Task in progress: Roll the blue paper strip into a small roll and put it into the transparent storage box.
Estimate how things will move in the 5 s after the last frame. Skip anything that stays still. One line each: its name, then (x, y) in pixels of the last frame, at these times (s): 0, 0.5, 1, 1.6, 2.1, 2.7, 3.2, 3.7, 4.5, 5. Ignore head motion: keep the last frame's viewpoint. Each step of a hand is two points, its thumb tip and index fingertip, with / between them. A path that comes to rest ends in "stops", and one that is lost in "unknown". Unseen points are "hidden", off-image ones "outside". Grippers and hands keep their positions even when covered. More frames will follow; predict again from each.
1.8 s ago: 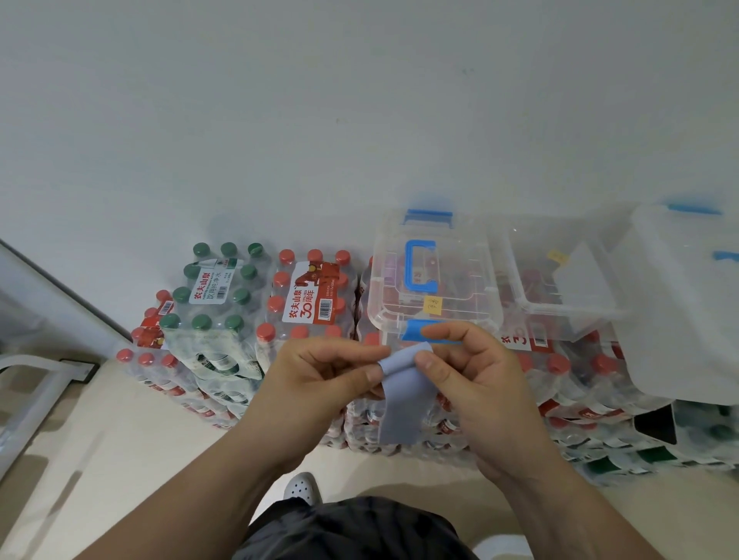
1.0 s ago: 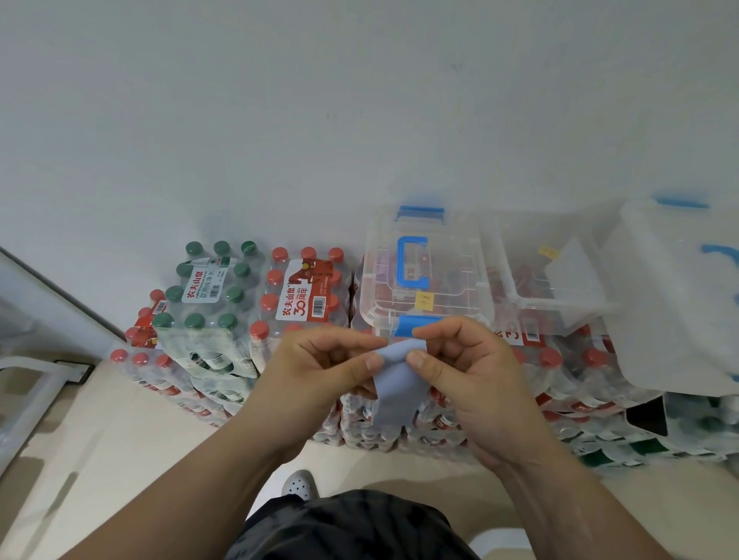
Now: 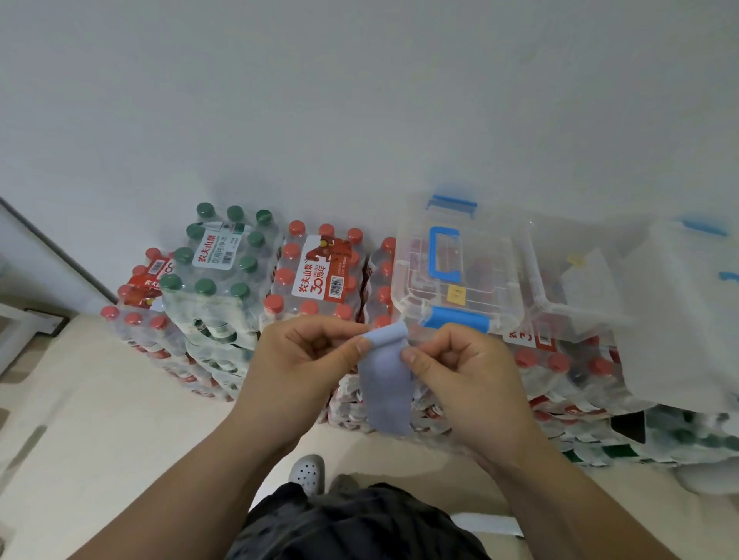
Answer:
light blue paper strip: (387, 376) (323, 374) (346, 375) (360, 386) (367, 389) (380, 378) (381, 369) (389, 356) (403, 369) (407, 373)
left hand: (366, 341)/(371, 330) (305, 351)/(309, 340) (322, 346)/(324, 337) (342, 372)/(344, 365) (349, 365)/(354, 346) (352, 352)/(358, 341) (361, 344)/(370, 335) (361, 340)/(369, 330) (381, 364)/(388, 354) (391, 383)/(402, 321)
right hand: (405, 351)/(414, 366) (345, 368)/(350, 368) (362, 359)/(372, 367) (372, 360)/(375, 343) (377, 362)/(385, 333) (383, 362)/(395, 346) (398, 348)/(398, 350) (406, 340)/(411, 349) (410, 341)/(418, 335) (412, 349)/(414, 328)

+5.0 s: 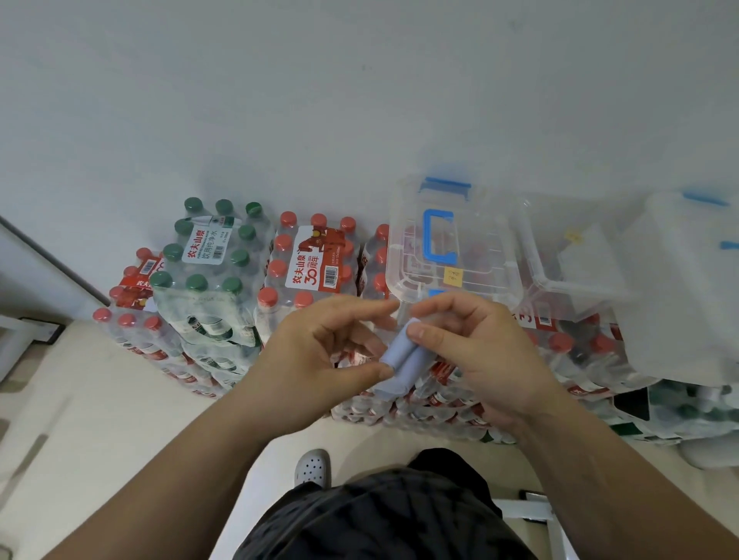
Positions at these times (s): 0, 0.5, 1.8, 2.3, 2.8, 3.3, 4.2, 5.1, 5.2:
light blue paper strip: (404, 356) (397, 372) (408, 339) (406, 350) (420, 359) (417, 365) (412, 349) (411, 346) (412, 361)
left hand: (388, 367)/(397, 303) (399, 376)/(419, 292) (392, 337)/(404, 307) (398, 334)/(406, 308) (400, 330)/(410, 303) (404, 344)/(409, 322) (395, 340)/(407, 309) (401, 331)/(404, 307) (400, 335)/(404, 307)
right hand: (409, 331)/(410, 310) (395, 345)/(412, 291) (437, 321)/(433, 322) (430, 327)/(430, 326) (440, 316)/(437, 322) (428, 322)/(428, 323) (426, 320)/(434, 337) (424, 322)/(436, 326) (430, 321)/(431, 327)

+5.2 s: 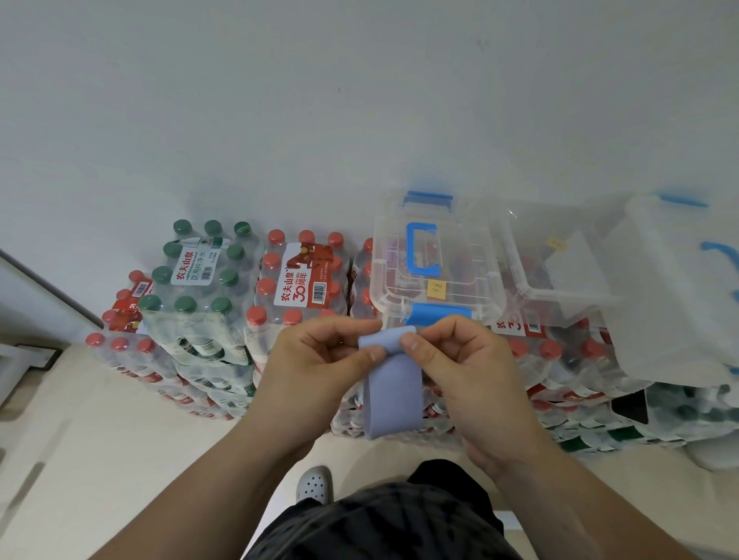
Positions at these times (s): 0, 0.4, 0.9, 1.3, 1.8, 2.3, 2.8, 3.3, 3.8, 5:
light blue paper strip: (391, 378) (388, 374) (384, 370) (385, 365) (387, 355) (390, 348) (454, 288) (638, 252) (629, 254) outside
left hand: (379, 352)/(381, 324) (377, 349)/(380, 326) (376, 355)/(377, 330) (377, 355)/(378, 330) (379, 353)/(381, 338) (389, 346)/(388, 331) (466, 297)/(476, 262) (642, 251)/(671, 229) (632, 277)/(663, 232) (731, 334)/outside
right hand: (407, 338)/(410, 343) (406, 342)/(409, 347) (399, 344)/(404, 353) (401, 343)/(405, 355) (400, 350)/(405, 354) (402, 355)/(411, 359) (469, 293)/(495, 267) (640, 238)/(658, 228) (644, 243)/(667, 234) outside

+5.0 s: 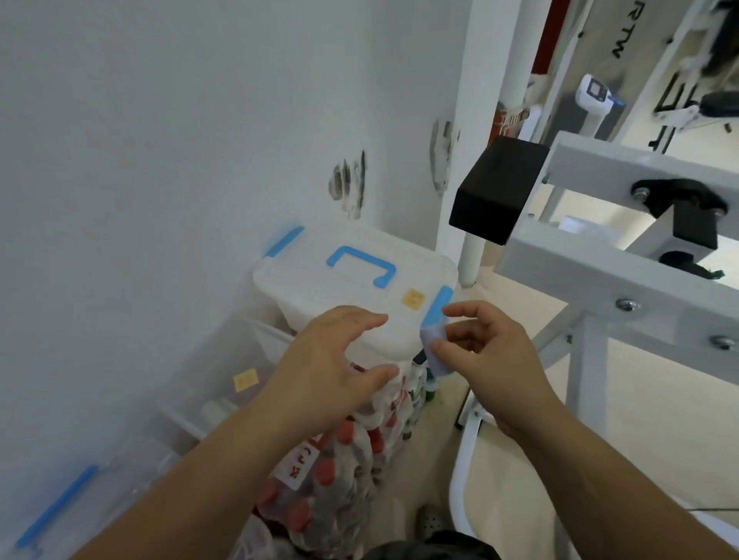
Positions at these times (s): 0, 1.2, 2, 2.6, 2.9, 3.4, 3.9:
light blue paper strip: (435, 349) (452, 333) (455, 293) (371, 270) (374, 274) (363, 272) (472, 299)
left hand: (398, 367)/(386, 308) (427, 309)/(429, 301) (391, 279)/(388, 272) (291, 277)/(293, 268) (287, 269)/(290, 258) (301, 256)/(299, 245) (449, 326)/(426, 312)
right hand: (431, 335)/(441, 313) (455, 324)/(452, 295) (457, 285)/(462, 272) (368, 253)/(373, 248) (373, 263)/(375, 254) (362, 258)/(368, 253) (473, 286)/(482, 274)

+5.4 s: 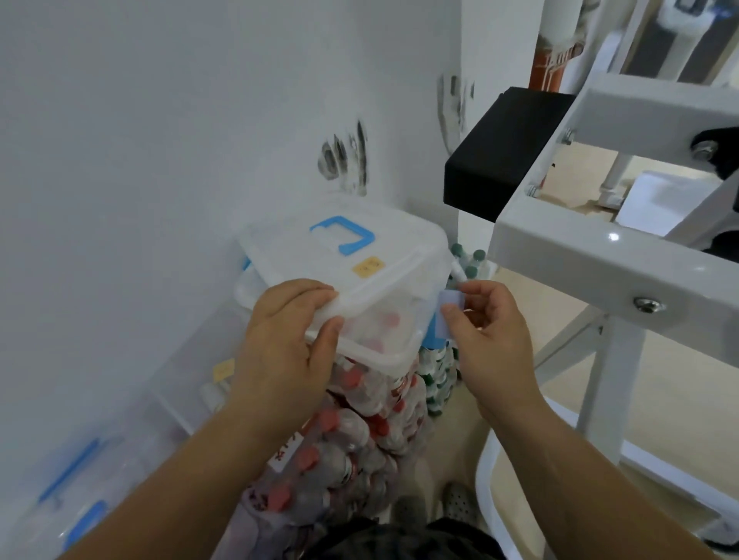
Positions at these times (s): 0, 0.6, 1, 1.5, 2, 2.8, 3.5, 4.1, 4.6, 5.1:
light blue paper strip: (449, 313) (300, 387) (206, 487) outside (152, 493) (307, 287) (298, 320) (307, 313) hidden hidden
translucent white box lid with blue handle: (343, 254) (240, 318) (194, 411) (149, 478) (161, 462) (161, 462) (161, 462) (161, 462) (161, 462) (170, 468)
left hand: (333, 317)/(326, 295) (132, 421)/(146, 391) outside/(95, 505) outside/(30, 549) (91, 488)/(98, 454) (288, 319)/(248, 282) (285, 319)/(248, 265) (277, 313)/(232, 265) (141, 406)/(97, 373) outside/(21, 532)
right hand: (449, 293)/(456, 289) (303, 363)/(322, 310) (200, 461)/(220, 410) outside/(72, 548) (153, 468)/(152, 431) (288, 288)/(300, 268) (288, 321)/(307, 324) (309, 285)/(312, 291) (167, 356)/(187, 334) (171, 406)/(197, 367)

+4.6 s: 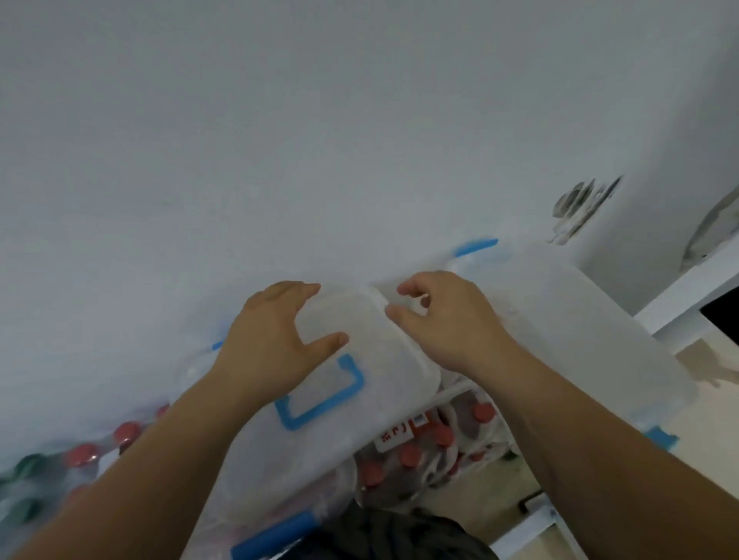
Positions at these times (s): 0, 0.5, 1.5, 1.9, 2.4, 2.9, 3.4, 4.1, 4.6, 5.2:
translucent white box lid with blue handle: (314, 390) (313, 391) (485, 362) (567, 344) (541, 337) (537, 334) stops
left hand: (346, 334)/(317, 282) (231, 416)/(201, 369) (425, 367)/(417, 312) (570, 367)/(540, 289) (571, 367)/(537, 286) (559, 362)/(541, 281) (567, 370)/(547, 288) (636, 430)/(660, 334) (629, 437)/(654, 340) (620, 381)/(616, 297)
right hand: (388, 305)/(399, 293) (350, 344)/(375, 321) (637, 415)/(629, 375) (700, 419)/(705, 386) (648, 400)/(670, 399) (649, 419)/(692, 395) (673, 432)/(689, 395) (675, 437)/(691, 390) (666, 428)/(657, 410) (660, 389)/(724, 369)

